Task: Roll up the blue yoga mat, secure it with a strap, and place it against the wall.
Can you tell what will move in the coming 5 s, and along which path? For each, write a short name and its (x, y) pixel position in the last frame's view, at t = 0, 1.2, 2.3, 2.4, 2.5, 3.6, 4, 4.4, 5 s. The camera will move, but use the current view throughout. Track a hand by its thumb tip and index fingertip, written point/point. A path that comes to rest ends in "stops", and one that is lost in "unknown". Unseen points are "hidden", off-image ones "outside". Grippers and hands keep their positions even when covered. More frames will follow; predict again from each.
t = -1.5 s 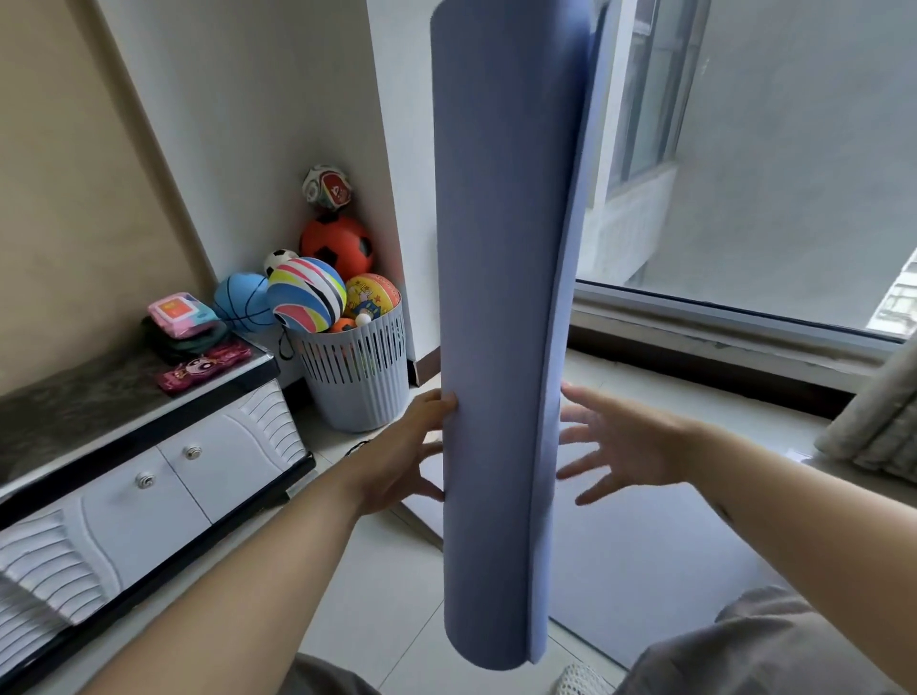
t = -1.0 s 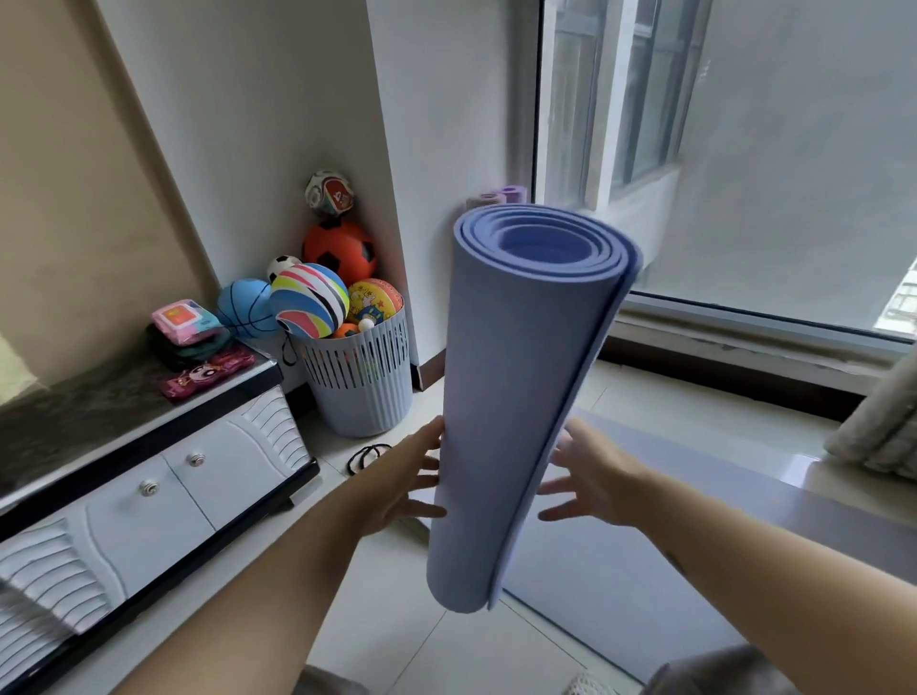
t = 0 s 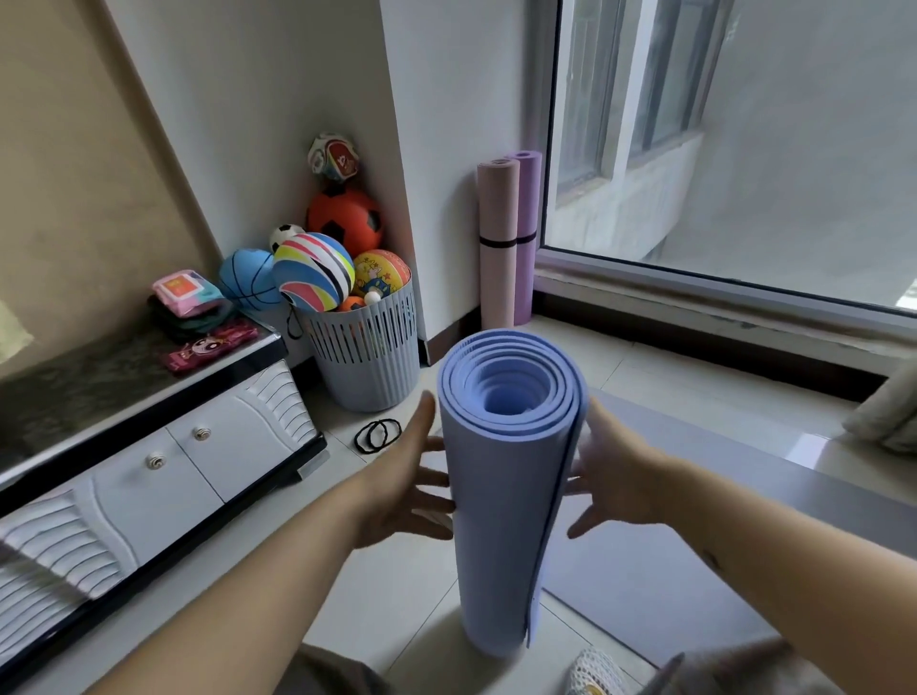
left hand: (433, 395)/(461, 449) (449, 388)/(456, 356) (446, 371)/(447, 349) (447, 372)/(446, 350) (449, 371)/(448, 348) (409, 373)/(416, 347) (455, 360)/(452, 345) (463, 366)/(471, 346) (520, 328)/(526, 314)
right hand: (569, 378)/(524, 439) (562, 404)/(542, 366) (555, 394)/(563, 400) (558, 396)/(556, 401) (564, 386)/(541, 398) (586, 398)/(573, 392) (511, 452)/(507, 444) (505, 423)/(509, 409) (513, 443)/(513, 402)

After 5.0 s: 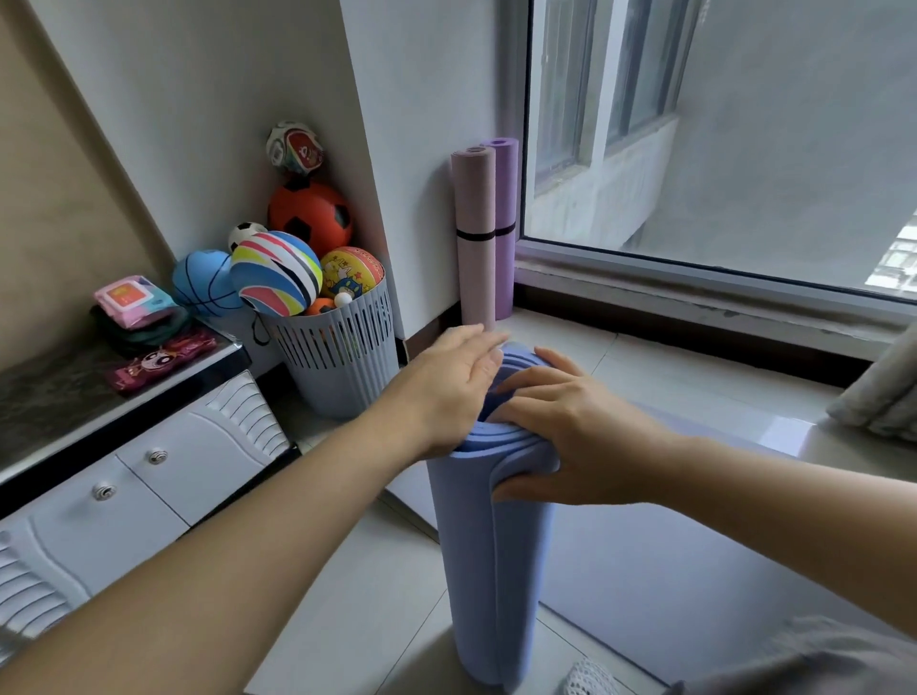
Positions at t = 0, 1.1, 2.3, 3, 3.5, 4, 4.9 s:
blue yoga mat: (493, 523) (486, 507) (509, 493) (510, 537) (515, 517) (515, 535) (472, 519)
left hand: (496, 344)/(504, 325) (490, 355)/(497, 334) (526, 404)/(509, 422) (522, 416)/(527, 413) (533, 353)/(551, 394) (527, 481)/(528, 399) (472, 495)/(489, 396)
right hand: (491, 483)/(491, 428) (476, 474)/(496, 418) (572, 454)/(582, 442) (517, 497)/(536, 507) (495, 439)/(527, 384) (510, 452)/(506, 394) (463, 370)/(441, 368)

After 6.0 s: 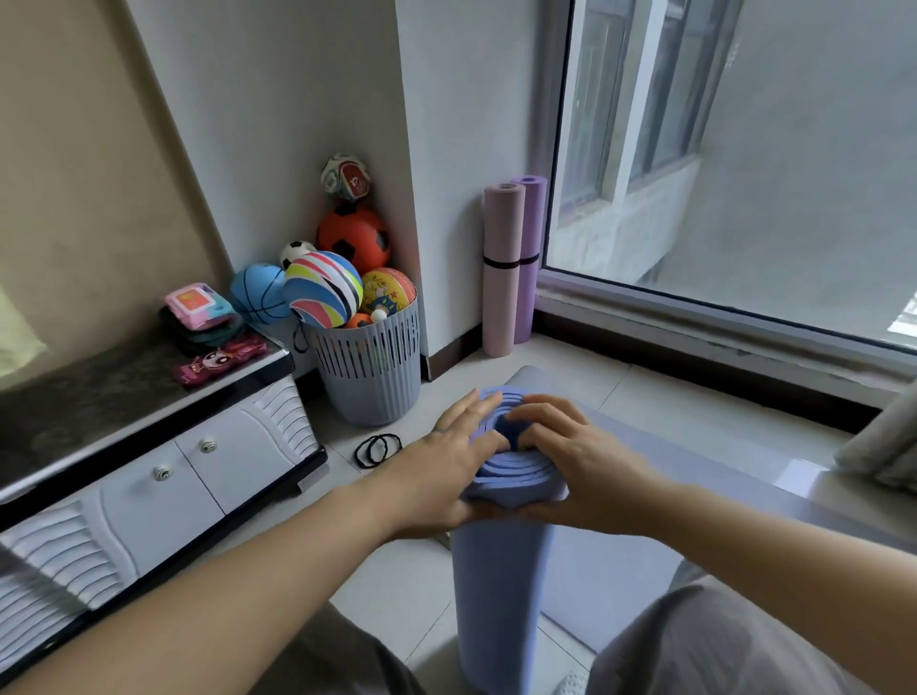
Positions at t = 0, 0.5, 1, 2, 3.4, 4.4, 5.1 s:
blue yoga mat: (503, 552) (518, 425) (477, 446) (438, 453) (493, 558) outside (532, 689)
black elastic loop strap: (384, 447) (384, 447) (384, 447) (377, 441) (501, 408) (534, 547) (500, 518)
left hand: (507, 505)/(514, 441) (491, 414)/(483, 359) (447, 398)/(439, 384) (383, 463)/(384, 464) (491, 505)/(497, 426) (441, 567)/(512, 542) (468, 497)/(506, 516)
right hand: (509, 508)/(514, 449) (509, 409)/(495, 360) (437, 398)/(443, 380) (384, 420)/(406, 414) (467, 483)/(513, 451) (473, 687)/(496, 587) (528, 504)/(524, 496)

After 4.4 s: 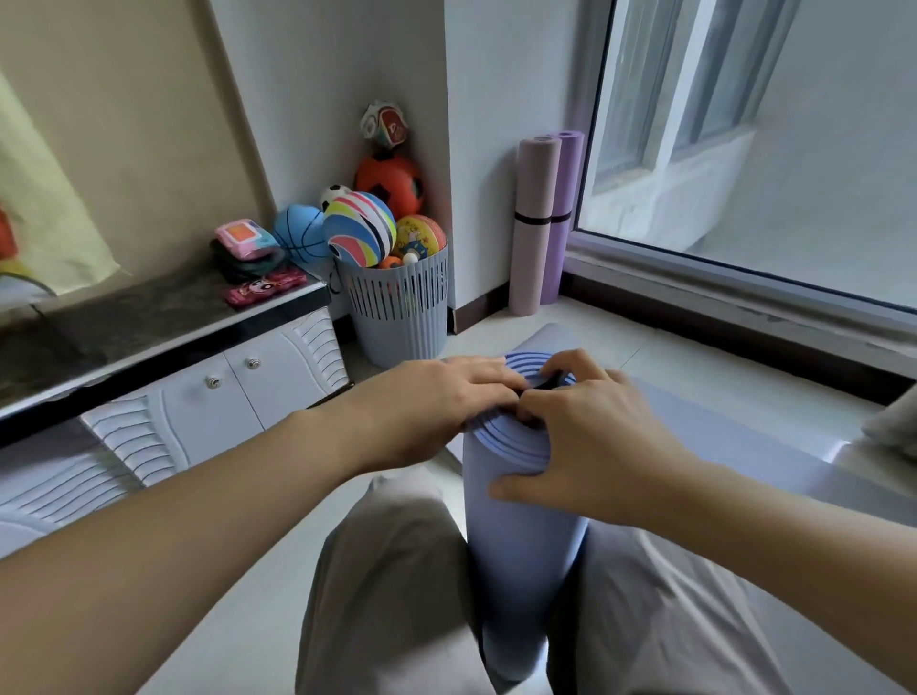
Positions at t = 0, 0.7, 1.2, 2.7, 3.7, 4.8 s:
blue yoga mat: (521, 527) (531, 500) stops
black elastic loop strap: (542, 384) (513, 337) (564, 325) (533, 335) (549, 340) (551, 337)
left hand: (460, 419)/(523, 395) (488, 333)/(518, 336) (494, 326)/(485, 321) (496, 290)/(493, 297) (515, 306)/(522, 307) (507, 305)/(518, 302)
right hand: (483, 486)/(507, 427) (538, 353)/(536, 340) (594, 267)/(565, 277) (548, 278)/(536, 282) (540, 290)/(526, 298) (539, 268)/(515, 314)

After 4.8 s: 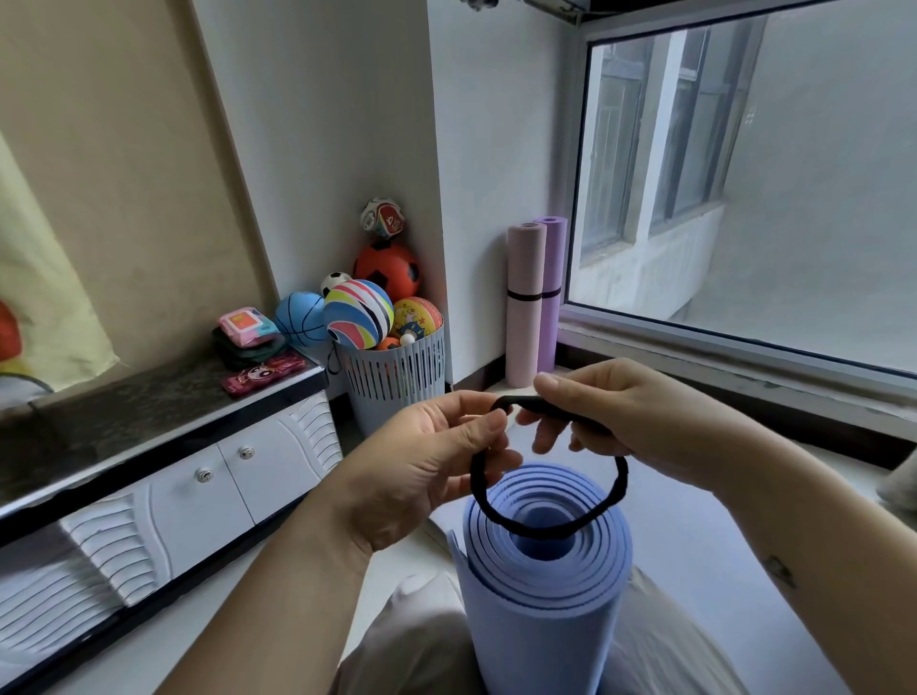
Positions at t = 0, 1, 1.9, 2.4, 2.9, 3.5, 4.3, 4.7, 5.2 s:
black elastic loop strap: (549, 467) (504, 438) (524, 398) (519, 416) (538, 511) (544, 557) (529, 520) (530, 521) (522, 563)
left hand: (503, 422)/(515, 414) (421, 362)/(430, 385) (418, 386)/(443, 387) (419, 397)/(442, 394) (410, 465)/(419, 482) (416, 499)/(411, 527) (455, 443)/(448, 441) (475, 439)/(488, 433) (440, 483)/(451, 484)
right hand: (532, 386)/(512, 427) (567, 372)/(591, 413) (625, 352)/(621, 371) (607, 364)/(592, 380) (656, 464)/(661, 476) (640, 480)/(671, 512) (576, 430)/(609, 457) (558, 428)/(559, 439) (571, 465)/(600, 484)

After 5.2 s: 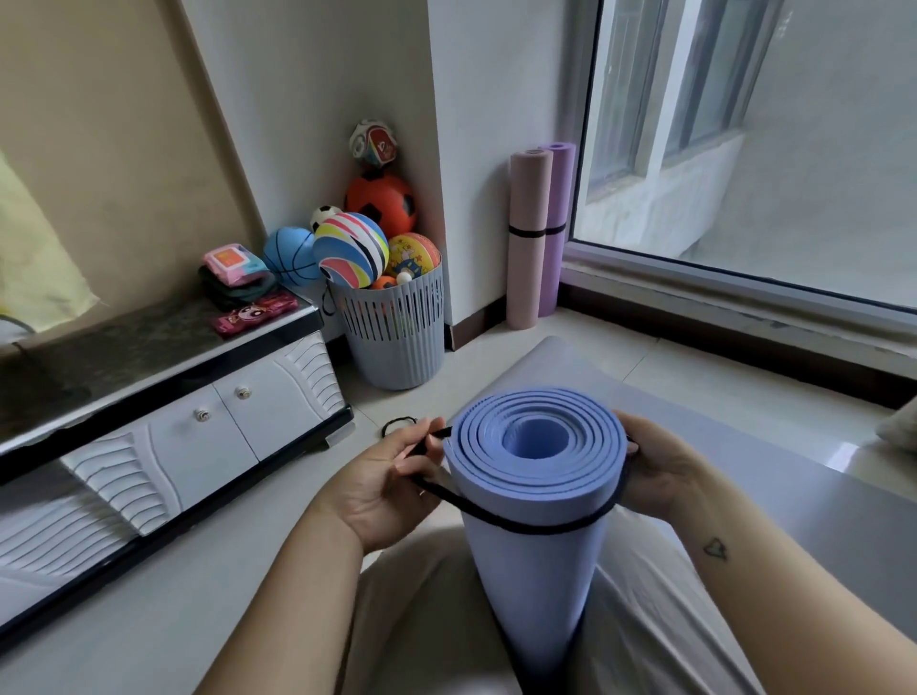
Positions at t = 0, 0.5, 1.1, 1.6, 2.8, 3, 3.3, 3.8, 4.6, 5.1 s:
blue yoga mat: (534, 530) (534, 530) (534, 530) (534, 530) (534, 530) (534, 530) (534, 530) (534, 530) (543, 565) (535, 617)
black elastic loop strap: (521, 502) (557, 633) outside (563, 656) (543, 666) (547, 683) (542, 687) (540, 692) (539, 680) (539, 680)
left hand: (436, 422)/(448, 424) (468, 547)/(469, 540) (479, 617)/(517, 687) (435, 531)/(431, 546) (476, 590)/(472, 591) (479, 604)/(478, 604) (482, 610)/(484, 612) (468, 608)/(474, 612) (488, 619)/(494, 616) (468, 445)/(498, 472)
right hand: (575, 403)/(605, 422) (671, 528)/(639, 504) outside/(605, 647) (688, 551)/(654, 529) (593, 588)/(612, 591) (602, 613)/(610, 611) (590, 609)/(606, 617) (589, 611)/(605, 623) (645, 506)/(624, 430) (563, 589)/(553, 490)

